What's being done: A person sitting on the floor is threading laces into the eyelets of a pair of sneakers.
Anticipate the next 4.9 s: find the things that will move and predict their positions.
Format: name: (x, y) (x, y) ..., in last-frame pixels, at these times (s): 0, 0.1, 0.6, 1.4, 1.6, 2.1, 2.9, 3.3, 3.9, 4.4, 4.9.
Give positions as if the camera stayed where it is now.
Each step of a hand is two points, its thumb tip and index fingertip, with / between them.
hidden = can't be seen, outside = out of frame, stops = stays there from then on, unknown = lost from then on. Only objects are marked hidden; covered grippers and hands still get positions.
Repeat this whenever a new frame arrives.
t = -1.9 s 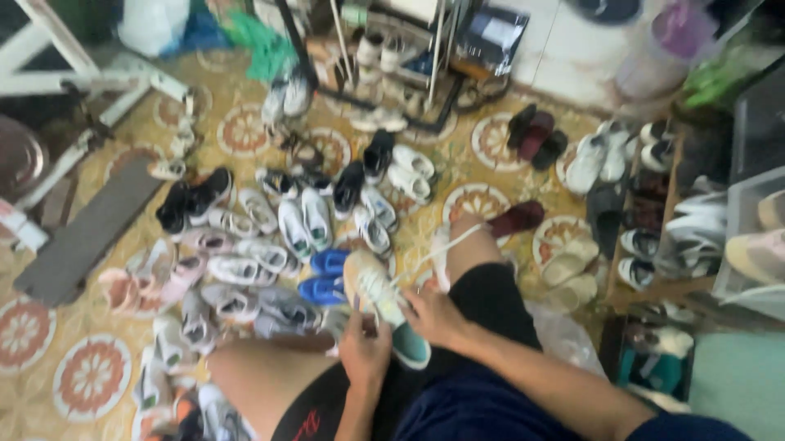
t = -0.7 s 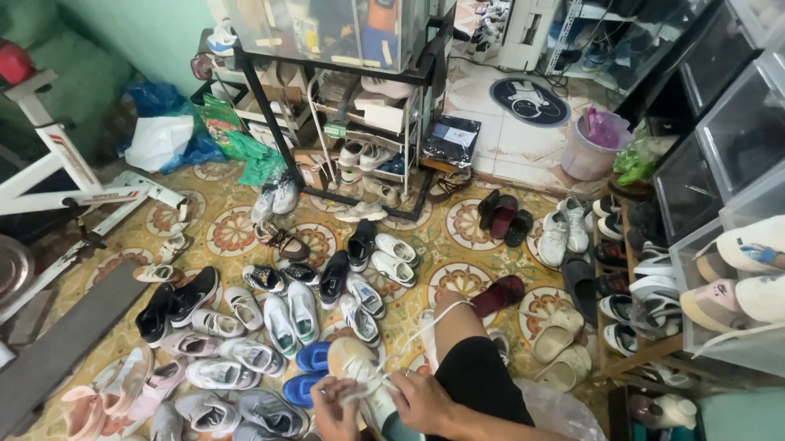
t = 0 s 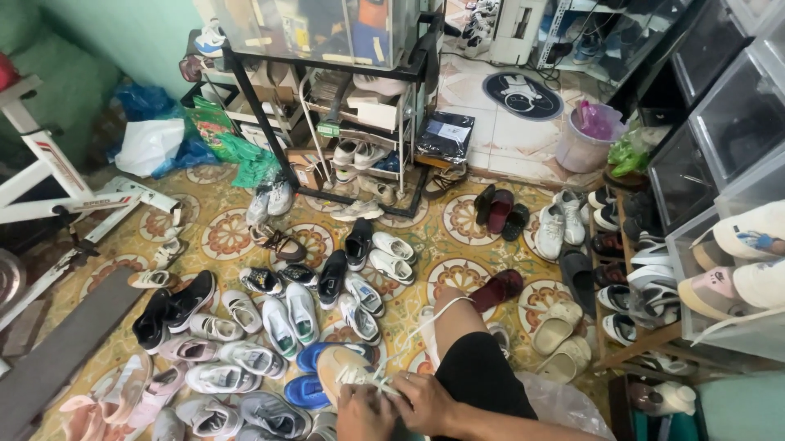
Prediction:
cream sneaker with teal insole: (365, 394) (365, 393) (376, 398) (379, 397) (377, 403) (378, 401) (388, 407) (393, 394) (382, 400) stops
white shoelace: (373, 377) (374, 376) (360, 386) (348, 397) (357, 396) (359, 404) (376, 402) (363, 396) (380, 379) stops
left hand: (382, 398)/(374, 393) (381, 398)/(378, 393) (357, 415)/(353, 419) (258, 425)/(279, 436) (312, 436)/outside outside outside outside (379, 388)/(377, 388) (367, 393)/(370, 399) (370, 395)/(364, 393)
right hand: (394, 397)/(393, 392) (395, 398)/(396, 395) (395, 386)/(401, 385) (398, 379)/(401, 378) (397, 381)/(400, 380) (399, 385)/(400, 381) (409, 390)/(397, 381) (414, 385)/(404, 375) (395, 393)/(393, 389) (400, 390)/(399, 386) (395, 394)/(397, 393)

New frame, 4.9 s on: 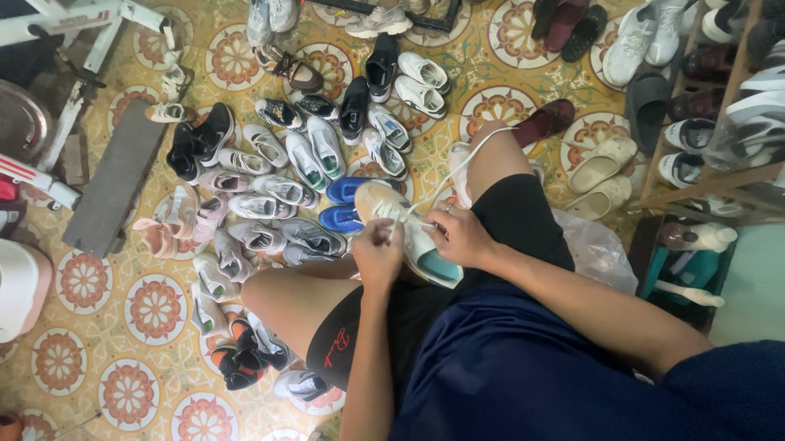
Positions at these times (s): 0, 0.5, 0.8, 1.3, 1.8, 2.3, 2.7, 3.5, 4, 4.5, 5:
white shoelace: (405, 213) (398, 224) (388, 229) (392, 223) (395, 223) (380, 230) (383, 225) (392, 216) (394, 222) (400, 216) (403, 215)
left hand: (398, 228)/(392, 226) (400, 236)/(400, 235) (382, 243)/(384, 247) (393, 234)/(388, 229) (402, 234)/(401, 233) (329, 274)/(334, 281) (366, 241)/(360, 239) (401, 226)/(395, 227) (405, 246)/(399, 247) (407, 243)/(404, 246) (330, 246)/(314, 252)
right hand: (425, 229)/(427, 228) (426, 230)/(429, 228) (428, 227)/(432, 224) (418, 234)/(420, 233) (424, 232)/(424, 231) (433, 214)/(435, 211) (423, 226)/(423, 223) (429, 222)/(429, 219) (428, 224)/(430, 218) (416, 218)/(419, 206) (427, 207)/(425, 206)

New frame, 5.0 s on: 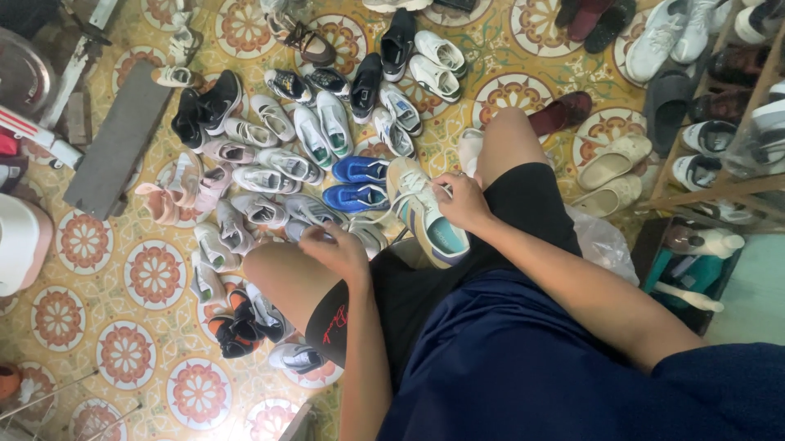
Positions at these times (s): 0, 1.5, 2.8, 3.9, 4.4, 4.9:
white shoelace: (410, 195) (412, 187) (411, 187) (401, 189) (424, 173) (409, 180)
left hand: (333, 222)/(316, 227) (410, 221)/(405, 214) (410, 221)/(405, 215) (410, 220)/(396, 207) stops
right hand: (434, 188)/(432, 186) (432, 177)/(431, 176) (431, 172)/(434, 177) (414, 184)/(415, 189) (468, 136)/(470, 133) (432, 166)/(433, 151)

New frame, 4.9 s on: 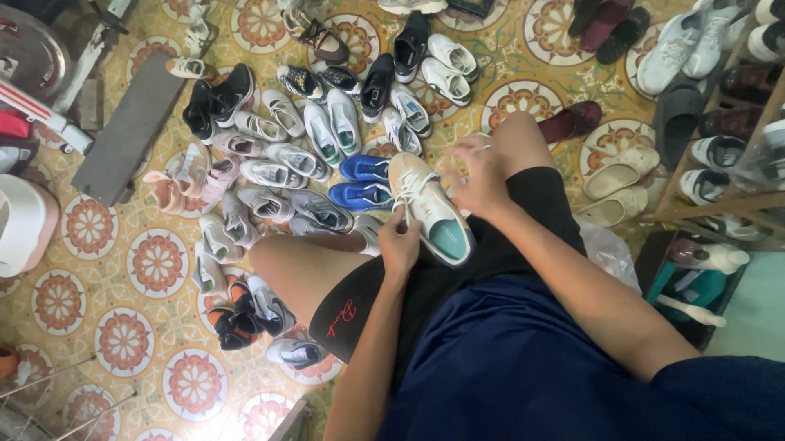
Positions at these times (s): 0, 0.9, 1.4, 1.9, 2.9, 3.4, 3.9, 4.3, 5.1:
cream sneaker with teal insole: (430, 209) (425, 209) (426, 209) (422, 212) (426, 212) (420, 216) (414, 215) (418, 214) (427, 210)
white shoelace: (420, 184) (432, 176) (432, 178) (445, 176) (421, 180) (402, 195) (399, 195) (404, 193) (382, 199)
left hand: (416, 223)/(401, 206) (414, 225)/(397, 206) (413, 227)/(397, 207) (405, 225)/(389, 210) (420, 230)/(401, 201) (413, 229)/(395, 205) (412, 226)/(393, 207) (399, 212)/(395, 206) (317, 222)/(296, 218)
right hand: (444, 171)/(446, 156) (472, 144)/(476, 141) (484, 145)/(486, 145) (520, 137)/(523, 135) (444, 160)/(442, 160) (453, 192)/(473, 182) (434, 228)/(409, 211) (441, 224)/(425, 218) (449, 210)/(434, 200)

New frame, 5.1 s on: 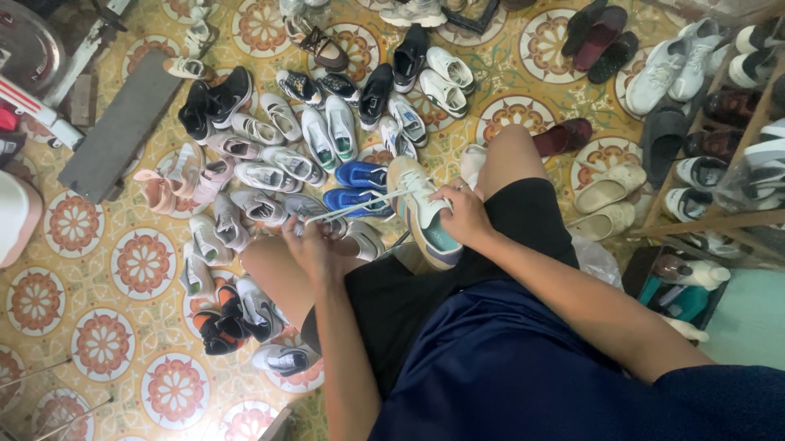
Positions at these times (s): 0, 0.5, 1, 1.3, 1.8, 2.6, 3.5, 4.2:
white shoelace: (380, 200) (360, 207) (400, 188) (403, 190) (398, 199) (428, 180) (410, 183) (418, 185)
left hand: (315, 220)/(294, 216) (244, 252)/(239, 261) (398, 220)/(381, 210) (408, 218)/(396, 206) (410, 221)/(404, 209) (412, 223)/(407, 213) (407, 226)/(401, 217) (414, 230)/(407, 220)
right hand: (446, 213)/(431, 202) (456, 202)/(445, 191) (452, 215)/(437, 200) (441, 223)/(429, 213) (412, 197)/(410, 193) (449, 162)/(457, 161) (416, 192)/(421, 195) (454, 183)/(459, 166)

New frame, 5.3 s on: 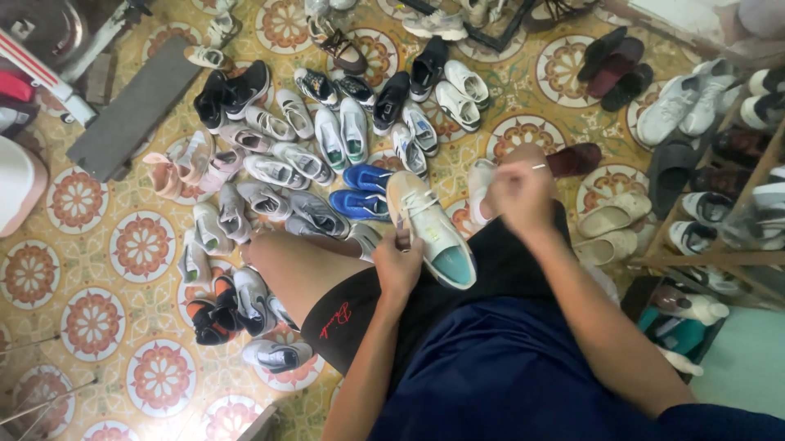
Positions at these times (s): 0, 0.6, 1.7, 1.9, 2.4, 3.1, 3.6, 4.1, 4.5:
white shoelace: (422, 202) (416, 201) (423, 201) (421, 202) (409, 204) (414, 217) (401, 207) stops
left hand: (418, 240)/(408, 233) (417, 244)/(400, 222) (415, 241)/(402, 223) (417, 241)/(401, 222) (418, 234)/(407, 214) (408, 224)/(407, 224) (390, 220)/(387, 223) (387, 213)/(380, 208) (407, 217)/(401, 215)
right hand: (500, 180)/(494, 174) (415, 215)/(419, 218) (453, 192)/(455, 194) (481, 172)/(502, 159) (441, 235)/(444, 229) (441, 234)/(443, 231) (447, 219)/(453, 220) (442, 225)/(445, 223) (443, 227)/(445, 224)

